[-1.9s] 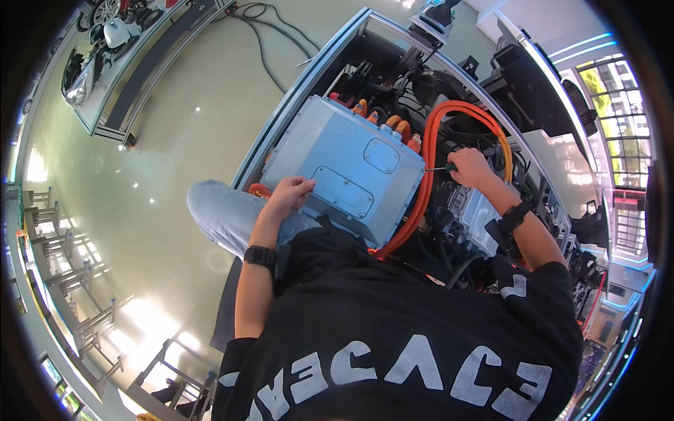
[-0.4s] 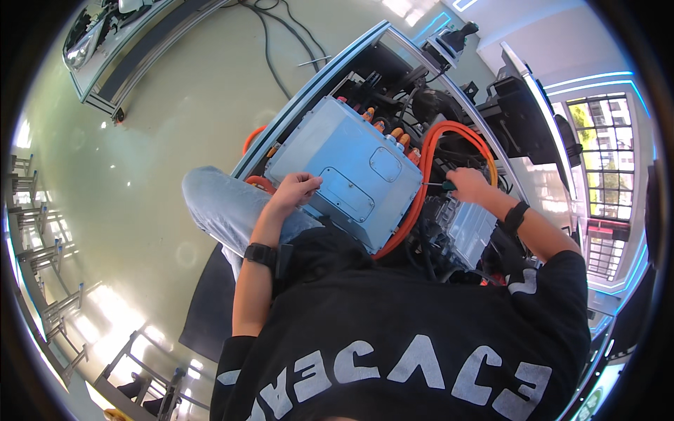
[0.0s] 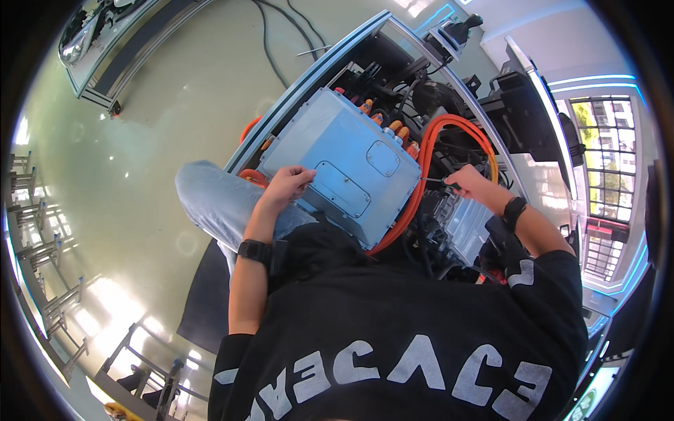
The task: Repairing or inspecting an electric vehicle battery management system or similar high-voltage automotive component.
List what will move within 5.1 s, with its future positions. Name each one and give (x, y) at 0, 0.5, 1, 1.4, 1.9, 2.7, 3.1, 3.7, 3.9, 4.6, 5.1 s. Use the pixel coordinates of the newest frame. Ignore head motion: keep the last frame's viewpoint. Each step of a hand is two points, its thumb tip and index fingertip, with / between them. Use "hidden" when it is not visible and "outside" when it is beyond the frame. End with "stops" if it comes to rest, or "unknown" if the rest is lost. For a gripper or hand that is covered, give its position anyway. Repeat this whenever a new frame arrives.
right hand: (450, 179)/(455, 182) (457, 187)/(453, 178) (459, 192)/(452, 178) (453, 173)/(455, 175) (457, 191)/(447, 178) (461, 194)/(452, 180) (452, 167)/(454, 169) (449, 171)/(456, 169) (450, 171)/(458, 177) (448, 175)/(452, 180) (450, 184)/(452, 180)

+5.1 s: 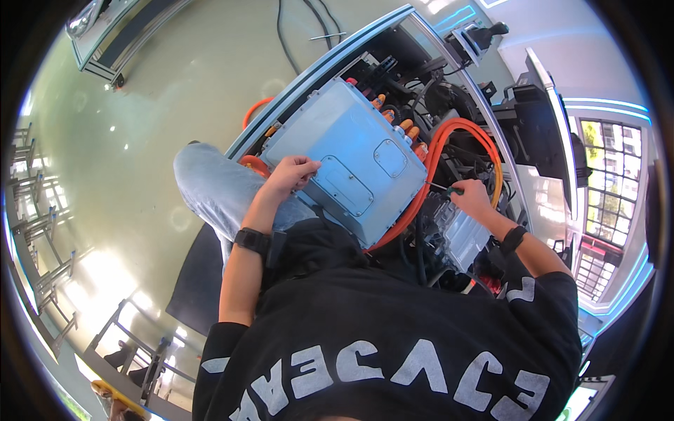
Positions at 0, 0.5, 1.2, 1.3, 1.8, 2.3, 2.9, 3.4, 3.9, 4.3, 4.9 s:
right hand: (455, 191)/(458, 188) (456, 200)/(454, 188) (455, 193)/(454, 185) (456, 192)/(456, 185) (458, 188)/(459, 190) (463, 206)/(452, 191) (460, 199)/(451, 191) (460, 193)/(454, 185) (456, 183)/(454, 181) (461, 198)/(455, 191) (455, 197)/(452, 192)

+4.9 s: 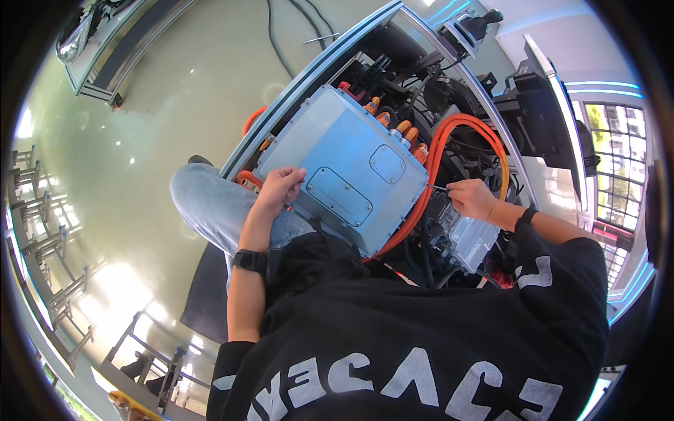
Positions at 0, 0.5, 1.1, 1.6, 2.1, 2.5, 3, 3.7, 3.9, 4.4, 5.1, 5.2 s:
green-handled nut driver: (449, 189) (450, 189) (448, 188) (360, 196) (331, 185) (326, 181) (331, 194) (336, 195) (338, 200) (339, 201) (327, 199) (327, 201)
left hand: (304, 169)/(300, 180) (302, 170)/(299, 181) (296, 169)/(308, 172) (294, 157)/(300, 158) (303, 165)/(308, 163) (295, 155)/(300, 160) (297, 157)/(301, 164) (301, 162)/(305, 165) (304, 166)/(308, 169) (303, 164)/(307, 172) (296, 158)/(303, 167) (295, 158)/(302, 167)
right hand: (457, 199)/(454, 195) (455, 191)/(453, 187) (453, 182)/(453, 179) (370, 203)/(360, 192) (322, 187)/(318, 185) (328, 183)/(318, 181) (326, 190)/(312, 166) (328, 193)/(312, 171) (329, 196)/(313, 174) (326, 189)/(311, 167) (315, 184)/(300, 165) (313, 185)/(299, 165)

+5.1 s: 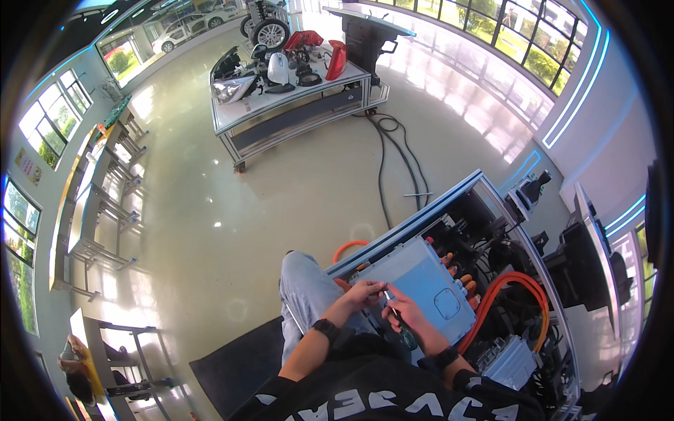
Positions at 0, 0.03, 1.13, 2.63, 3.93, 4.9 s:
green-handled nut driver: (397, 315) (397, 316) (407, 315) hidden (498, 312) (499, 315)
right hand: (393, 300)/(386, 286) (391, 301)/(386, 285) (395, 304)/(393, 285) (491, 328)/(486, 318) (506, 304)/(517, 305) (509, 307)/(517, 299)

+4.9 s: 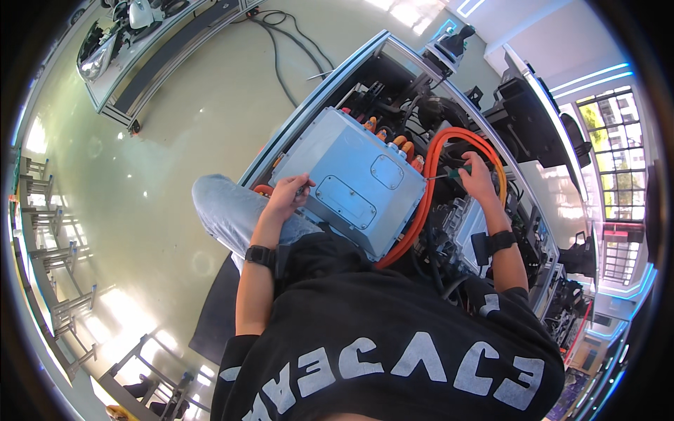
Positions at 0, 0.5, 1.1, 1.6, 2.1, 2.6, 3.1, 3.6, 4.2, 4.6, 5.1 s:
right hand: (461, 165)/(467, 155) (456, 162)/(467, 153) (458, 163)/(468, 156) (462, 167)/(471, 159) (457, 172)/(464, 160) (459, 172)/(463, 161) (454, 169)/(458, 170) (460, 178)/(458, 172) (457, 167)/(461, 175) (450, 169)/(455, 166) (455, 163)/(463, 167)

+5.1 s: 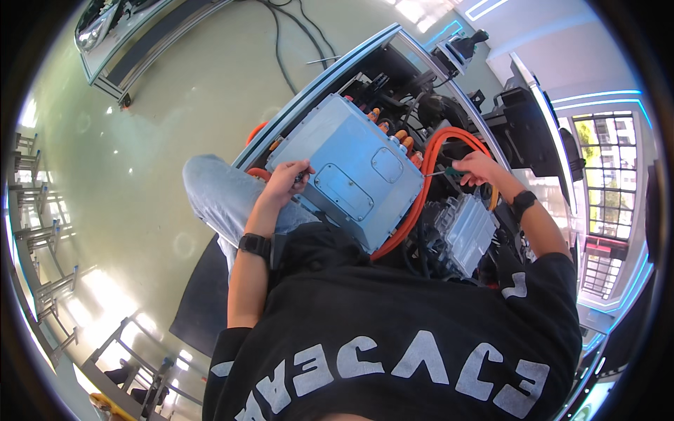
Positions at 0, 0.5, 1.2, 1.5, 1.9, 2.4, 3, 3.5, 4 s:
right hand: (457, 163)/(463, 168) (459, 177)/(463, 175) (454, 168)/(458, 169) (453, 168)/(453, 164) (454, 172)/(456, 172) (462, 169)/(465, 165) (463, 179)/(461, 166) (468, 166)/(472, 165) (465, 172)/(471, 167)

